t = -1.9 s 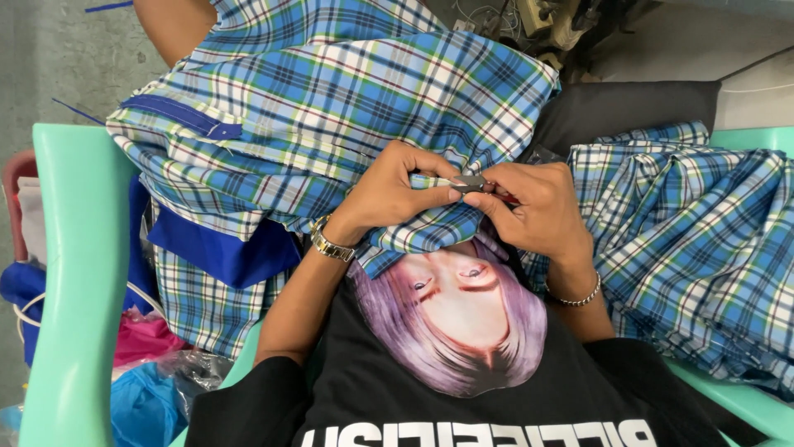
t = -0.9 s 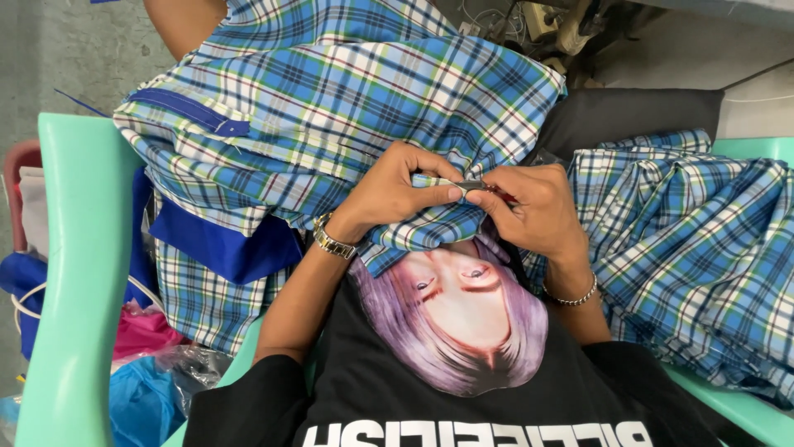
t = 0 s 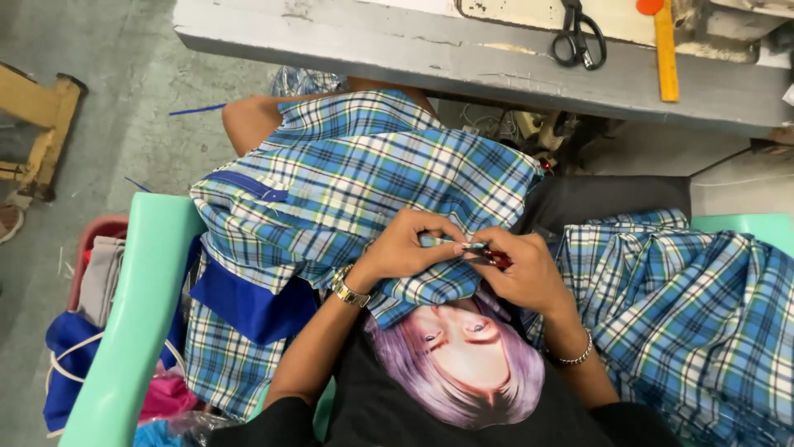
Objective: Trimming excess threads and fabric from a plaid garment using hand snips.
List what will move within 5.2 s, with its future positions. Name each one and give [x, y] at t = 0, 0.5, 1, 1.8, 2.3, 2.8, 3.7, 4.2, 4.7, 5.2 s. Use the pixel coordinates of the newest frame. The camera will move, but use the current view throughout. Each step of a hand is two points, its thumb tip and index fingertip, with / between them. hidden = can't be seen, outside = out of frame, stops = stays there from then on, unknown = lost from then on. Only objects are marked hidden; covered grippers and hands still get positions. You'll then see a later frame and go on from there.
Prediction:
blue plaid garment with blue zipper: [372, 192] [371, 201] [371, 205] [369, 207] [367, 207] [368, 207] [360, 205] [365, 209] stops
red-handled thread snips: [491, 255] [528, 227] [522, 240] [520, 252] [512, 248] [518, 247] [524, 255] [506, 262] [505, 241] [501, 249]
left hand: [466, 243]/[473, 239] [486, 225]/[493, 225] [489, 246]/[495, 240] [485, 247]/[495, 234] [477, 239]/[489, 232] [476, 239]/[487, 233] [462, 232]/[442, 250] [470, 263]/[476, 254] [461, 257]/[470, 249] [469, 253]/[472, 246]
right hand: [464, 255]/[470, 246] [500, 226]/[520, 208] [505, 249]/[519, 231] [502, 255]/[523, 241] [493, 247]/[512, 238] [500, 249]/[517, 239] [500, 245]/[509, 250] [494, 274]/[508, 251] [502, 242]/[499, 240] [477, 251]/[496, 231]

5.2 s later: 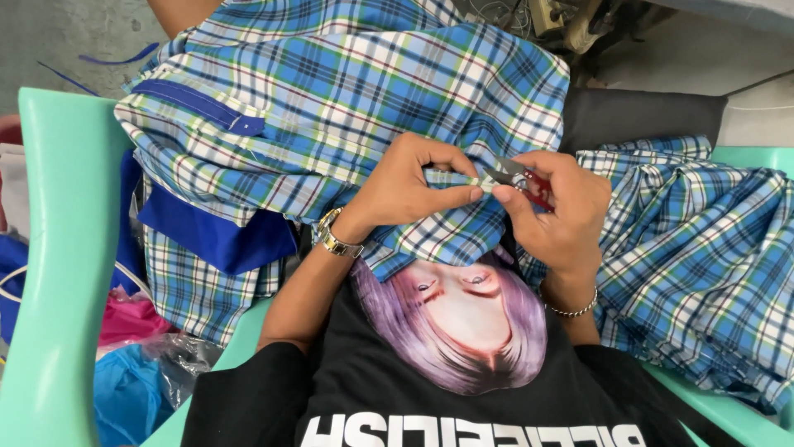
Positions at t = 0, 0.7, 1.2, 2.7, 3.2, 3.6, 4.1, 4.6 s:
red-handled thread snips: [524, 183] [495, 181] [498, 177] [497, 178] [495, 178] [494, 179] [498, 181] [487, 184]
left hand: [485, 187]/[490, 178] [478, 184]/[490, 177] [482, 183]/[485, 183] [478, 184]/[481, 175] [477, 186]/[474, 186] [474, 186]/[474, 186] [461, 181]/[474, 182] [454, 191]/[471, 188]
right hand: [494, 184]/[518, 159] [477, 194]/[489, 166] [478, 183]/[495, 169] [477, 177]/[489, 166] [472, 177]/[484, 164] [471, 178]/[485, 169] [478, 186]/[493, 166] [466, 191]/[477, 165]

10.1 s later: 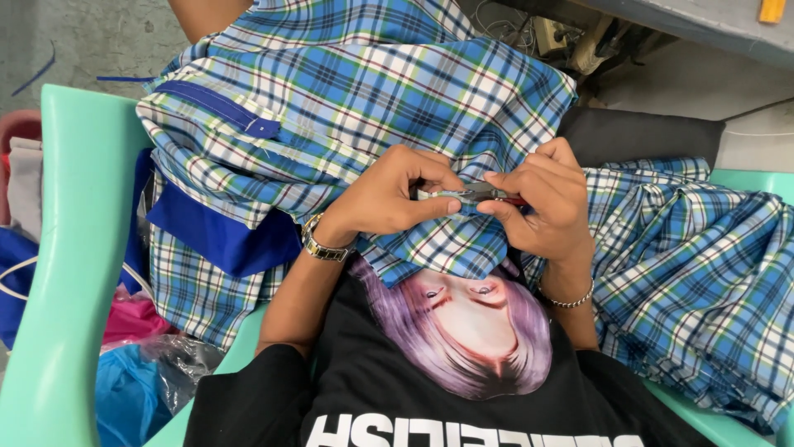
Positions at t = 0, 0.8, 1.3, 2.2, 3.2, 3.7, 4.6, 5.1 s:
red-handled thread snips: [495, 194] [491, 195] [489, 200] [485, 201] [489, 198] [478, 202] stops
left hand: [463, 203]/[470, 205] [457, 203]/[471, 197] [462, 207]/[465, 207] [465, 212]/[453, 209] [453, 201]/[458, 199] [449, 206]/[459, 200] [456, 207]/[443, 211] [453, 208]/[443, 211]
right hand: [477, 205]/[488, 182] [474, 201]/[487, 183] [469, 206]/[482, 189] [465, 208]/[474, 185] [466, 207]/[478, 184] [458, 212]/[468, 187] [460, 214]/[469, 184] [460, 206]/[470, 191]

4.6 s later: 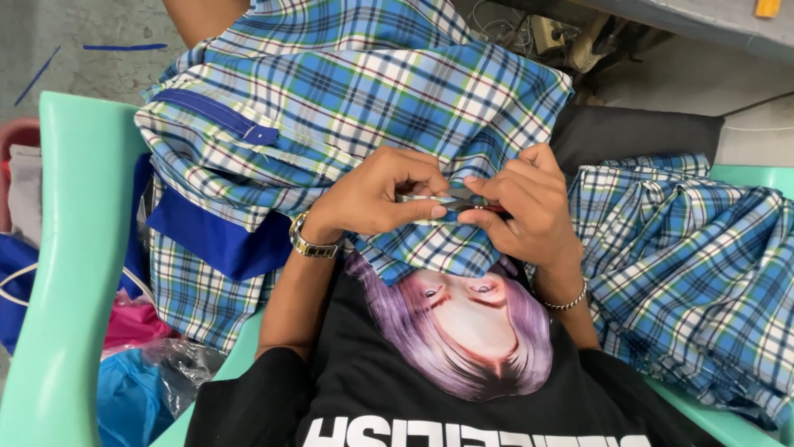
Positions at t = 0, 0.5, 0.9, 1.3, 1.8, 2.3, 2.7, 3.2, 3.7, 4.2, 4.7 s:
left hand: [453, 205]/[440, 210] [450, 207]/[440, 210] [451, 205]/[446, 208] [442, 195]/[440, 193] [450, 193]/[450, 209] [443, 206]/[451, 215] [444, 204]/[452, 211] [448, 208]/[449, 214] [447, 212]/[450, 219] [442, 210]/[448, 212] [445, 210]/[448, 212]

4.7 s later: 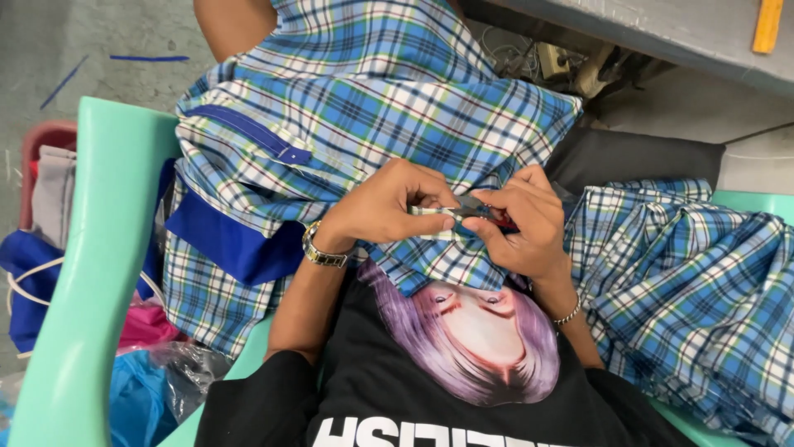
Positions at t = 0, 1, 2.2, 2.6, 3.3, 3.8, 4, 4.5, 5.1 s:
red-handled thread snips: [485, 212] [503, 208] [497, 204] [497, 206] [494, 208] [493, 206] [492, 207] [495, 208] [521, 217]
left hand: [456, 222]/[460, 224] [465, 215]/[468, 211] [466, 212]/[475, 204] [468, 213]/[477, 209] [468, 211]/[465, 219] [470, 209]/[471, 218] [472, 209]/[466, 222] [473, 209]/[459, 218] [474, 212]/[466, 217]
right hand: [464, 221]/[474, 195] [483, 229]/[488, 189] [477, 209]/[488, 194] [475, 210]/[488, 198] [471, 211]/[488, 203] [467, 211]/[483, 194] [464, 214]/[477, 191] [471, 209]/[484, 200] [490, 210]/[507, 217]

